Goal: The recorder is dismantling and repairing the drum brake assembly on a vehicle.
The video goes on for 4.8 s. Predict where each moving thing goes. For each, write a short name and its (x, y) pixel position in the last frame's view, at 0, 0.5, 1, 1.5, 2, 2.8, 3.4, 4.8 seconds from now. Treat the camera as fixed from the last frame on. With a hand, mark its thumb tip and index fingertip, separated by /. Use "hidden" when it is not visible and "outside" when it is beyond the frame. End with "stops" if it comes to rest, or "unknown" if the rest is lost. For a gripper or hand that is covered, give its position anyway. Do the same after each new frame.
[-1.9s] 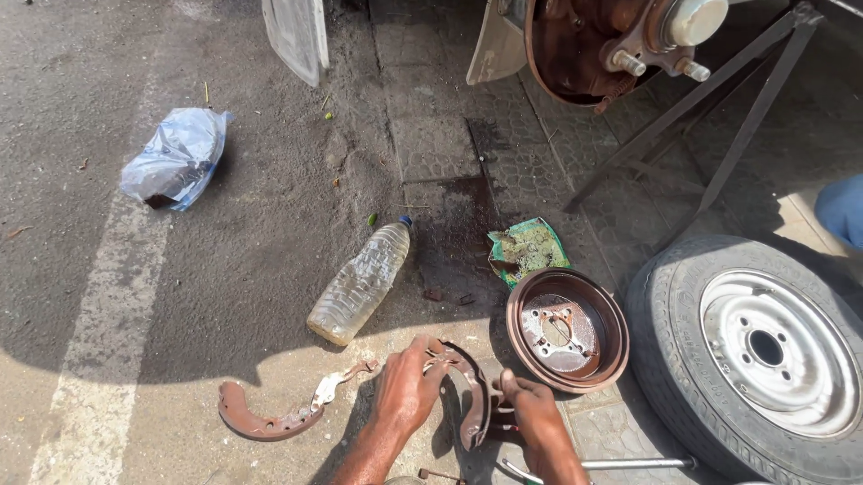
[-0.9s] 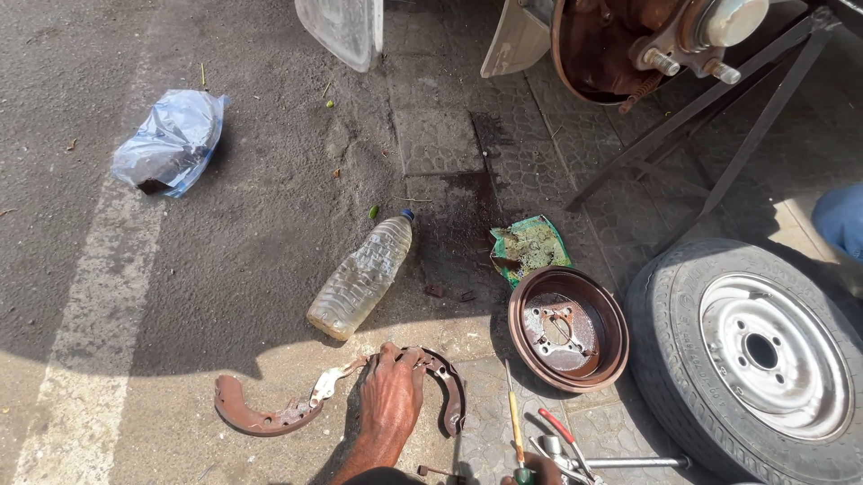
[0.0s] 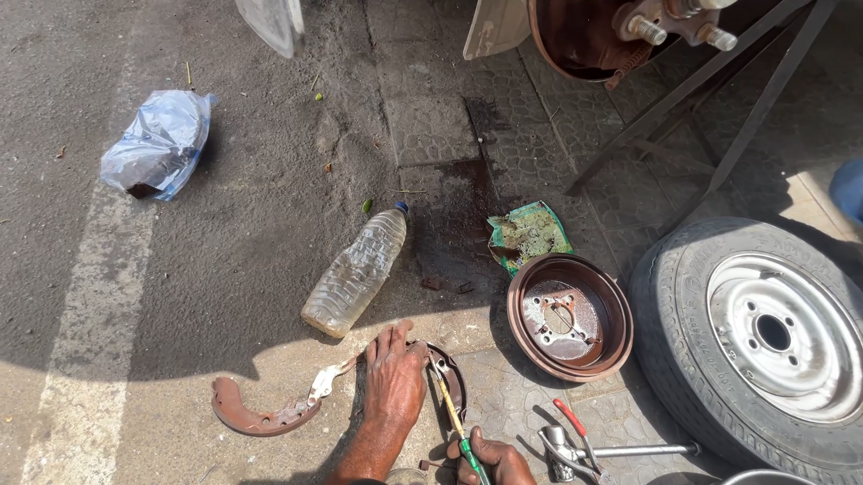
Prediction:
rusty curved brake shoe with dark lining: (452, 376) (451, 371) (430, 371) (421, 362) (459, 349) (464, 359) stops
green-handled screwdriver: (457, 426) (471, 406) (486, 357) stops
rusty brake adjuster strut: hidden hidden hidden (391, 378) (399, 372) (434, 392) (438, 396) (443, 426)
left hand: (418, 363)/(420, 350) (412, 366)/(415, 358) (395, 377)/(397, 369) (402, 384)/(385, 361) (401, 381)/(398, 365) (433, 404)/(431, 383) (439, 406)/(434, 391) (446, 419)/(448, 396)
right hand: (478, 427)/(454, 449) (484, 431)/(495, 429) (448, 388)/(461, 363) (436, 376)/(443, 370) (469, 353)/(474, 349) (450, 386)/(445, 380) (454, 388)/(448, 392) (462, 388)/(457, 392)

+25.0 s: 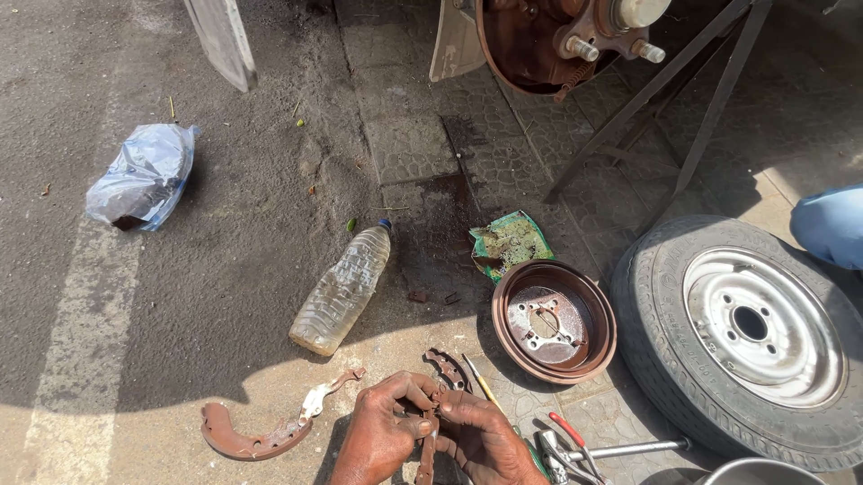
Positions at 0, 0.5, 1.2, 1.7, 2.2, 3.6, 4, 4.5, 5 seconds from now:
rusty brake adjuster strut: (430, 441) (432, 440) (434, 440) (431, 438) (428, 428) (442, 414) (449, 407) (469, 384) (483, 410)
left hand: (433, 428)/(429, 413) (435, 428)/(432, 414) (433, 428)/(444, 391) (432, 428)/(433, 357) (431, 422)/(436, 406) (419, 416)/(434, 390) (426, 412)/(443, 381) (446, 404)/(453, 381) (473, 420)/(473, 406)
right hand: (450, 405)/(439, 404) (452, 406)/(437, 402) (457, 401)/(444, 400) (460, 376)/(449, 382) (461, 391)/(455, 393) (456, 393)/(456, 396) (465, 385)/(467, 390) (481, 351)/(469, 374) (527, 312)/(455, 344)

